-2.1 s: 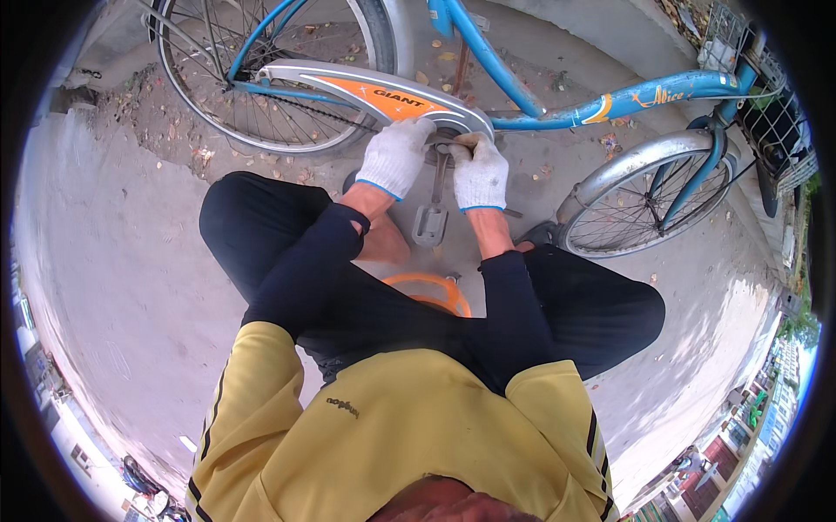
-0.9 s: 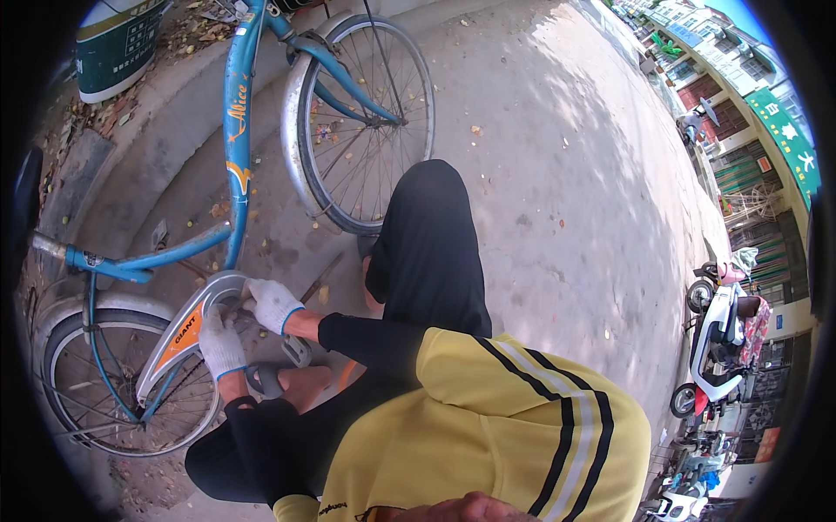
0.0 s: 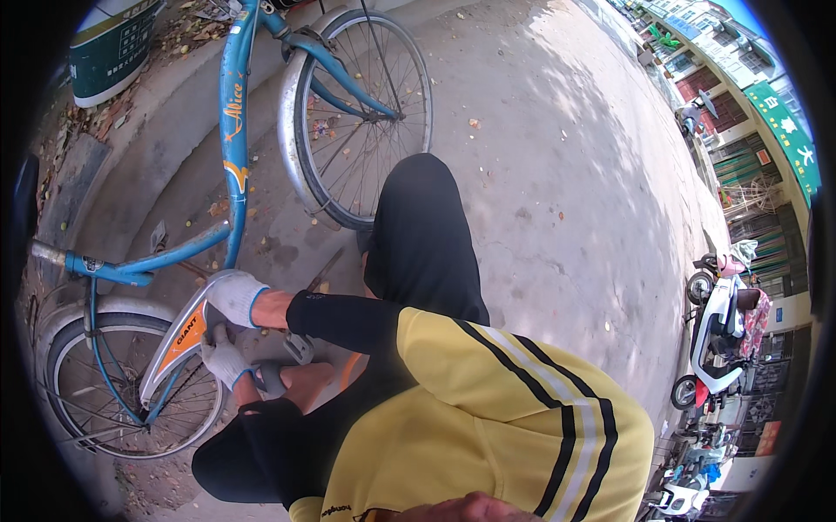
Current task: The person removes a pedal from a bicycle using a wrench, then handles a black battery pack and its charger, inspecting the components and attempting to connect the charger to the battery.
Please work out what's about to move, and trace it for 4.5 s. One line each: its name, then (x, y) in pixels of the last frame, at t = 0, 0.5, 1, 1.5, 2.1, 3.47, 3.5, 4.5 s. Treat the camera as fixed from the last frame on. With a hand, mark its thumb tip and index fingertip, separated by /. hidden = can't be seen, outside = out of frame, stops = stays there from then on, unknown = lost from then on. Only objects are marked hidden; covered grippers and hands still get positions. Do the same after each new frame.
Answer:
blue and grey sanding pad: hidden hidden (266, 298) (240, 313) (237, 309) (252, 314) stops
grey bicycle pedal with crank arm: (299, 347) (299, 347) (299, 347) (299, 347) (299, 347) (299, 347) (299, 347) (346, 329)
left hand: (216, 323)/(212, 322) (228, 313)/(222, 311) (283, 326)/(266, 315) (235, 330)/(228, 323) (241, 323)/(237, 321) (243, 325)/(230, 309) (242, 326)/(229, 310) (310, 328)/(295, 340)
right hand: (222, 306)/(219, 301) (238, 295)/(234, 289) (273, 309)/(271, 300) (253, 308)/(247, 294) (241, 294)/(235, 290) (262, 309)/(248, 300) (263, 310)/(245, 301) (271, 305)/(242, 297)

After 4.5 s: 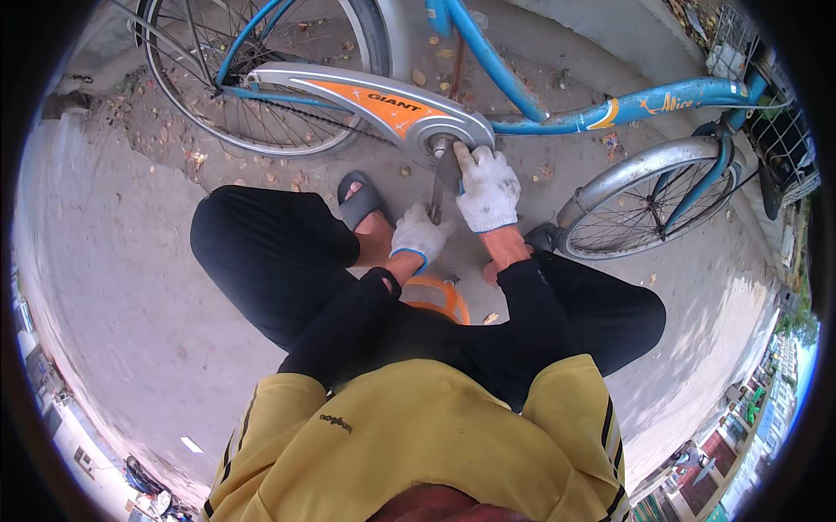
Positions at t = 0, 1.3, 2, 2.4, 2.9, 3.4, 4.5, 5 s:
blue and grey sanding pad: (448, 170) (433, 157) (435, 163) (452, 175) (453, 178) (443, 167) stops
grey bicycle pedal with crank arm: (428, 230) (446, 224) (443, 227) (440, 225) (442, 228) hidden hidden hidden
left hand: (449, 224)/(422, 208) (459, 221)/(446, 218) (454, 222)/(441, 221) (448, 225)/(438, 218) (451, 230)/(443, 218) (453, 230)/(451, 213) (445, 225)/(443, 217) (441, 232)/(440, 223)
right hand: (468, 182)/(461, 145) (464, 158)/(441, 132) (463, 157)/(445, 139) (470, 186)/(456, 143) (460, 189)/(459, 151) (449, 184)/(453, 142) (445, 184)/(450, 150) (448, 173)/(449, 138)

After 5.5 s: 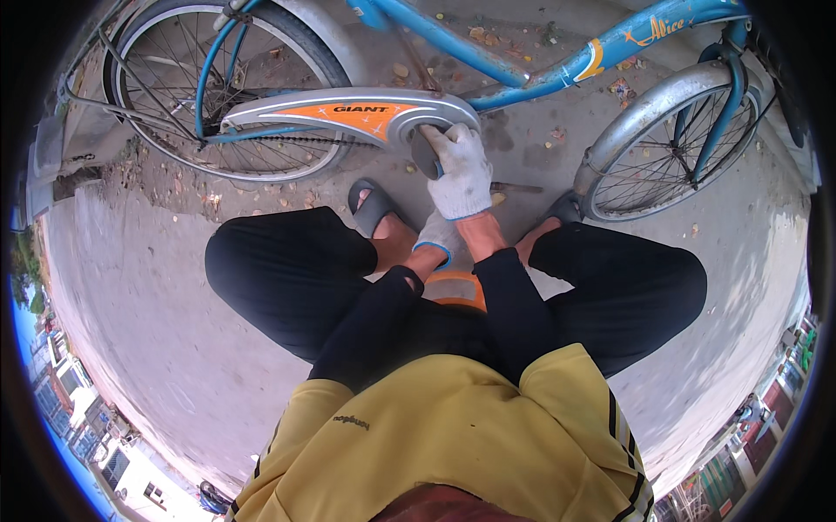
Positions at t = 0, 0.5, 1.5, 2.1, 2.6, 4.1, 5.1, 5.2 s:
blue and grey sanding pad: (426, 154) (440, 172) (431, 156) (446, 161) (448, 160) (442, 152) (399, 163) (417, 154)
left hand: (466, 219)/(466, 205) (468, 220)/(464, 202) (460, 221)/(458, 207) (457, 212)/(455, 198) (464, 216)/(463, 209) (476, 214)/(469, 207) (404, 167)/(395, 154) (412, 165)/(406, 145)
right hand: (441, 166)/(427, 131) (447, 179)/(441, 142) (441, 164)/(439, 133) (437, 166)/(445, 143) (445, 164)/(448, 143) (455, 136)/(457, 128) (453, 187)/(463, 167) (451, 191)/(463, 169)

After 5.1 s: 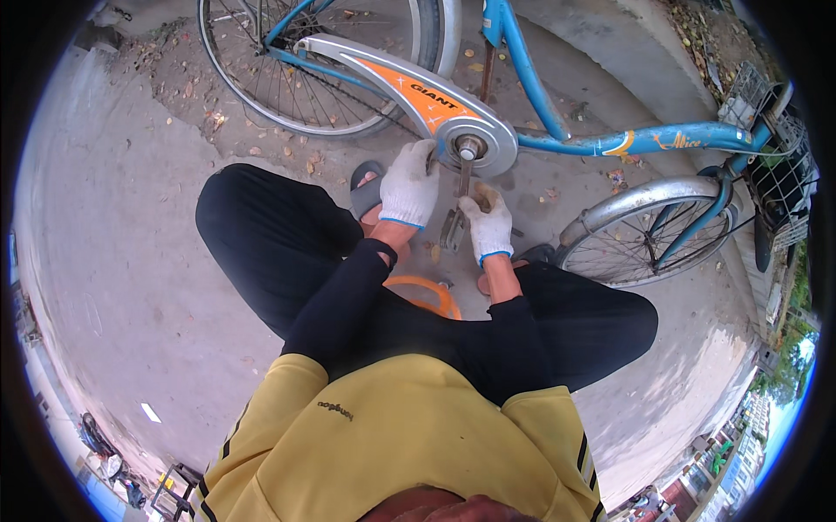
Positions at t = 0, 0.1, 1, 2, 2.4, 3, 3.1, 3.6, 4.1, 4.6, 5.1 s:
blue and grey sanding pad: (432, 158) (449, 158) (469, 194) (488, 150) (450, 186) (436, 154) (430, 156) (438, 148) (463, 163) (476, 139) hidden
grey bicycle pedal with crank arm: (455, 231) (454, 229) (447, 234) (456, 233) (449, 232) (453, 225) (465, 228) (530, 229) (545, 202) (551, 201) (556, 199)
left hand: (435, 163)/(433, 148) (440, 164)/(444, 146) (462, 179)/(463, 172) (458, 186)/(454, 175) (449, 189)/(444, 180) (431, 153)/(427, 134) (426, 157)/(418, 142) (433, 152)/(435, 136) (468, 169)/(476, 154) (472, 168)/(480, 158) (471, 150)/(491, 130)
right hand: (462, 200)/(474, 186) (459, 202)/(473, 189) (456, 207)/(464, 190) (492, 152)/(491, 147) (455, 208)/(488, 193) (435, 217)/(461, 199) (448, 220)/(469, 202) (535, 208)/(538, 198) (557, 197)/(550, 181) (571, 195)/(554, 176) (571, 186)/(554, 169)

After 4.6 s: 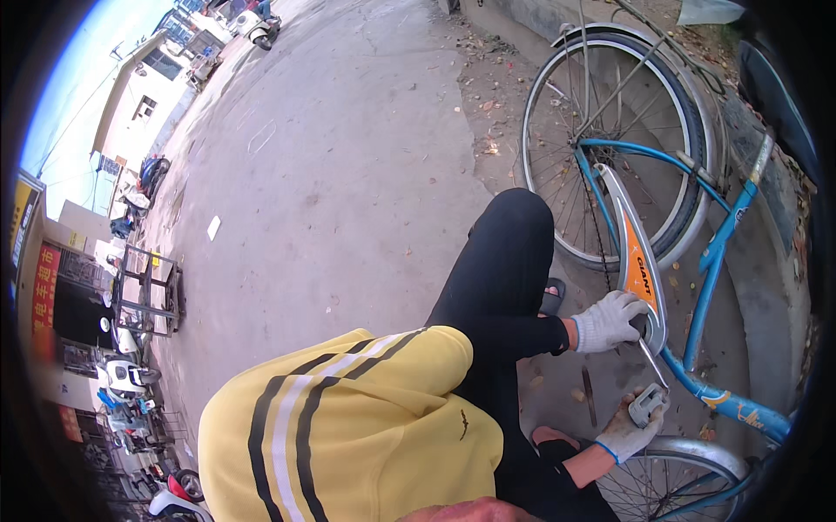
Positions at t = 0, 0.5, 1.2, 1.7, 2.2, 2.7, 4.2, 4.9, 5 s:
blue and grey sanding pad: (640, 324) hidden hidden hidden hidden hidden (607, 348) hidden hidden
grey bicycle pedal with crank arm: (647, 405) (651, 404) (655, 397) (659, 392) (657, 397) (657, 395) (671, 371) stops
left hand: (622, 342)/(632, 339) (633, 329)/(654, 325) (633, 324)/(643, 326) (622, 305)/(631, 308) (615, 305)/(624, 308) (611, 300)/(619, 298) (604, 350)/(612, 340) (641, 343)/(666, 326) (640, 347)/(666, 329)
right hand: (662, 409)/(662, 390) (668, 402)/(666, 384) (657, 399)/(663, 386) (666, 390)/(666, 379) (658, 397)/(663, 386) (662, 393)/(665, 381) (580, 360)/(614, 357) (633, 370)/(638, 362) (635, 367)/(639, 359)

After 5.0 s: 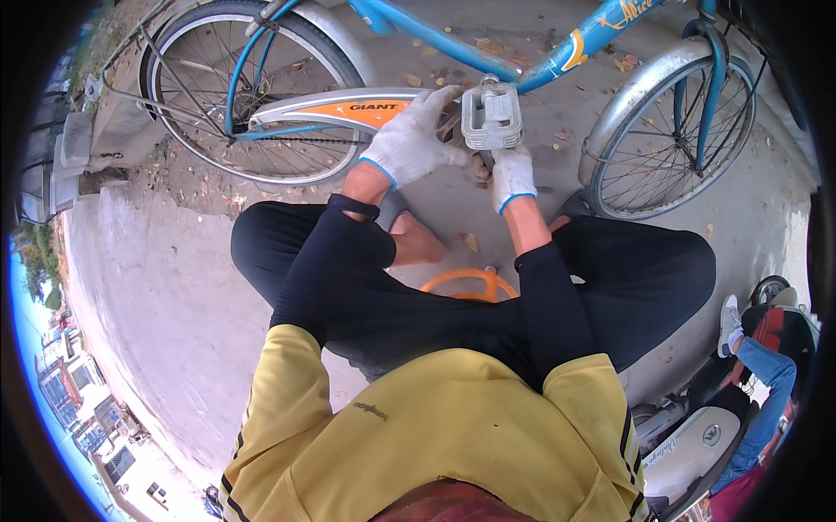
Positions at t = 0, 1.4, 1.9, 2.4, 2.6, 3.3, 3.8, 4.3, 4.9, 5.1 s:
blue and grey sanding pad: hidden (486, 145) (459, 149) (465, 148) (465, 140) (445, 181) (489, 162) (441, 176) hidden hidden
grey bicycle pedal with crank arm: (491, 116) (491, 116) (491, 116) (491, 116) (491, 116) (491, 116) (499, 134) (470, 115) (499, 132) (507, 123)
left hand: (457, 137)/(454, 94) (435, 99)/(443, 81) (439, 146)/(427, 131) (447, 140)/(429, 134) (451, 144)/(430, 136) (430, 120)/(421, 98) (486, 135)/(521, 114) (438, 133)/(458, 85) (508, 174)/(512, 99) (521, 174)/(516, 96)
right hand: (490, 141)/(485, 131) (494, 157)/(499, 147) (461, 160)/(470, 152) (464, 151)/(473, 140) (471, 155)/(480, 137) (459, 183)/(464, 177) (477, 162)/(490, 151) (450, 174)/(458, 166) (498, 189)/(502, 179) (532, 191)/(540, 178)

